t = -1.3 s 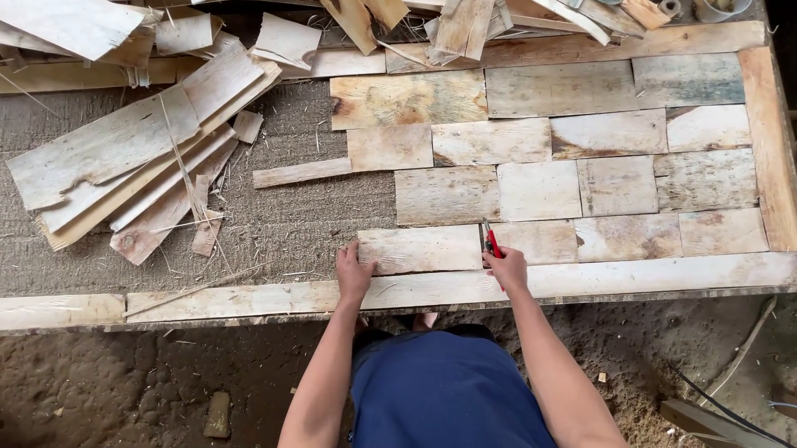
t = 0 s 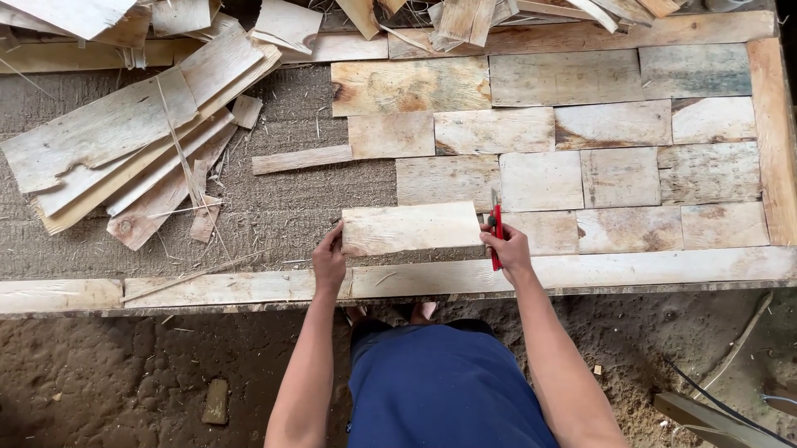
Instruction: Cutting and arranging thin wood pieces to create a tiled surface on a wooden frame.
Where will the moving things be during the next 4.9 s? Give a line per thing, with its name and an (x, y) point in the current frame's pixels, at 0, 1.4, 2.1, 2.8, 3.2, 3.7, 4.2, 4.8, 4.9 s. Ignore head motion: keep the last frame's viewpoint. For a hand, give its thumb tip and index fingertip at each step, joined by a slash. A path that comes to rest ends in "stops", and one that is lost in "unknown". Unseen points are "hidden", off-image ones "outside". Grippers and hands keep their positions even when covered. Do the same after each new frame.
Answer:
red utility knife: (496, 231) (458, 234) (410, 220) (495, 242) stops
rectangular veneer tile: (411, 228) (346, 219) (323, 226) (420, 238) stops
left hand: (343, 244)/(344, 226) (270, 234)/(273, 237) (252, 234)/(252, 232) (365, 250)/(354, 233) (370, 254)/(357, 235) stops
right hand: (480, 236)/(483, 226) (452, 245)/(455, 248) (394, 212)/(396, 212) (480, 242)/(483, 235) (481, 243)/(485, 236) stops

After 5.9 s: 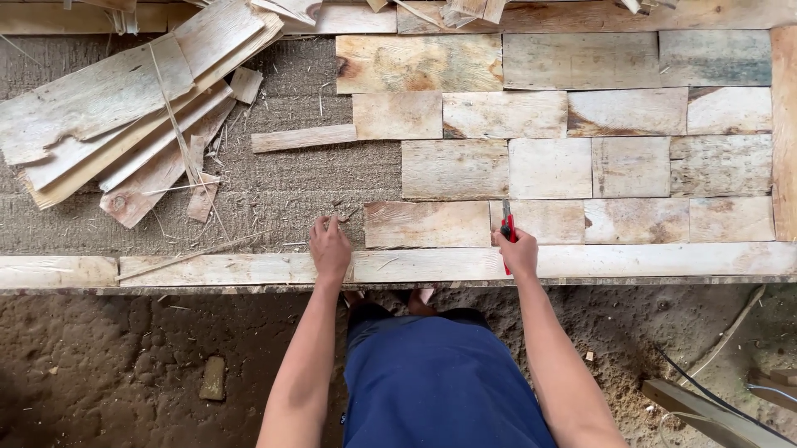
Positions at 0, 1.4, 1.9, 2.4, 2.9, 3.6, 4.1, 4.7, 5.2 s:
red utility knife: (508, 233) (504, 232) (501, 232) (501, 234) (503, 233) (495, 243) (494, 250) (504, 238) (503, 239)
left hand: (340, 235)/(337, 218) (385, 251)/(372, 219) (385, 252)/(373, 219) (381, 239)/(371, 213) (339, 241)/(353, 219) (365, 237)/(364, 233) (360, 230)/(357, 229) (353, 237)/(356, 219) (370, 246)/(365, 225)
right hand: (493, 235)/(496, 233) (491, 235)/(494, 232) (486, 237)/(490, 234) (488, 236)/(490, 234) (490, 235)/(492, 233) (481, 242)/(484, 241) (482, 249)/(486, 250) (487, 245)/(492, 243) (487, 246)/(491, 243)

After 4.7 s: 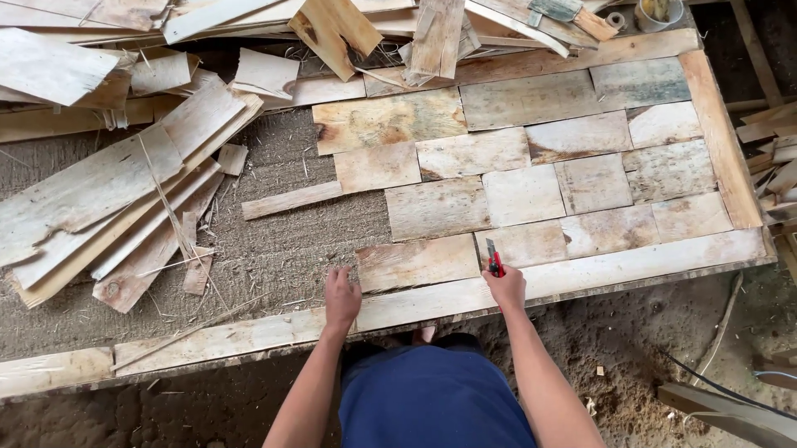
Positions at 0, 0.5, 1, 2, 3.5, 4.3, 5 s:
red utility knife: (496, 265) (495, 266) (494, 263) (467, 246) (434, 209) (424, 165) (362, 234)
narrow wood strip: (291, 200) (291, 200) (291, 200) (291, 200) (281, 201) (333, 182) (305, 276)
left hand: (353, 286)/(353, 269) (370, 293)/(362, 273) (373, 293)/(365, 273) (349, 306)/(348, 289) (310, 205)/(309, 185) (331, 194)/(335, 181) (335, 264)/(335, 251)
right hand: (482, 274)/(485, 272) (482, 275)/(484, 272) (482, 274)/(484, 267) (455, 259)/(459, 254) (422, 212)/(426, 217) (412, 172)/(417, 175) (344, 236)/(352, 240)

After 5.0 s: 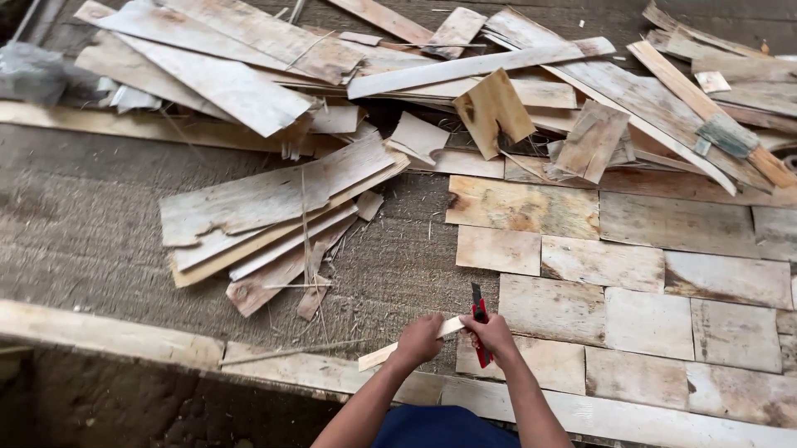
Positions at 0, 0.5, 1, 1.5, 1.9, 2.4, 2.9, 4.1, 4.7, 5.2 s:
red utility knife: (479, 322) (464, 326) (444, 321) (390, 319) (337, 306) (320, 305) (341, 294) (309, 285) (346, 304) (365, 311)
narrow wood strip: (411, 343) (404, 364) (364, 338) (266, 284) (253, 230) (258, 218) (248, 217) (188, 163) (256, 210) (277, 258)
large notched veneer sheet: (245, 204) (245, 204) (245, 204) (245, 204) (245, 204) (245, 204) (228, 202) (232, 214) (315, 273) (336, 279)
left hand: (441, 339)/(442, 325) (413, 362)/(411, 345) (362, 346)/(365, 336) (272, 289)/(270, 280) (251, 226)/(256, 225) (265, 221)/(261, 211) (263, 223)/(256, 212) (184, 183)/(182, 182) (250, 224)/(264, 220) (267, 273)/(282, 269)
right hand: (462, 319)/(466, 325) (445, 328)/(448, 329) (427, 316)/(428, 322) (376, 308)/(379, 312) (320, 313)/(323, 320) (317, 315)/(316, 310) (327, 306)/(330, 308) (286, 286)/(297, 280) (340, 283)/(347, 288) (364, 288)/(372, 300)

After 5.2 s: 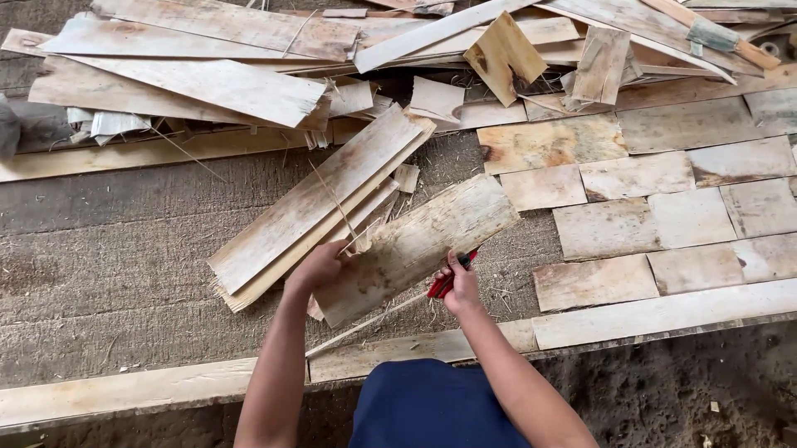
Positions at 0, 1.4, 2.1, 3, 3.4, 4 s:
red utility knife: (453, 274) (473, 301) (475, 302) (454, 302) (452, 300) (445, 299)
narrow wood strip: (349, 246) (350, 250) (378, 268) (425, 264) (422, 263) (413, 265)
large notched veneer sheet: (413, 251) (434, 267) (436, 264) (433, 268) (436, 266) (437, 261)
left hand: (344, 265)/(354, 258) (349, 271)/(352, 261) (382, 258)/(370, 254) (389, 272)/(392, 260) (398, 274)/(402, 255) (409, 263)/(402, 247)
right hand: (446, 252)/(455, 262) (460, 288)/(463, 290) (471, 284)/(470, 293) (433, 301)/(440, 297) (433, 300)/(438, 296) (428, 301)/(431, 298)

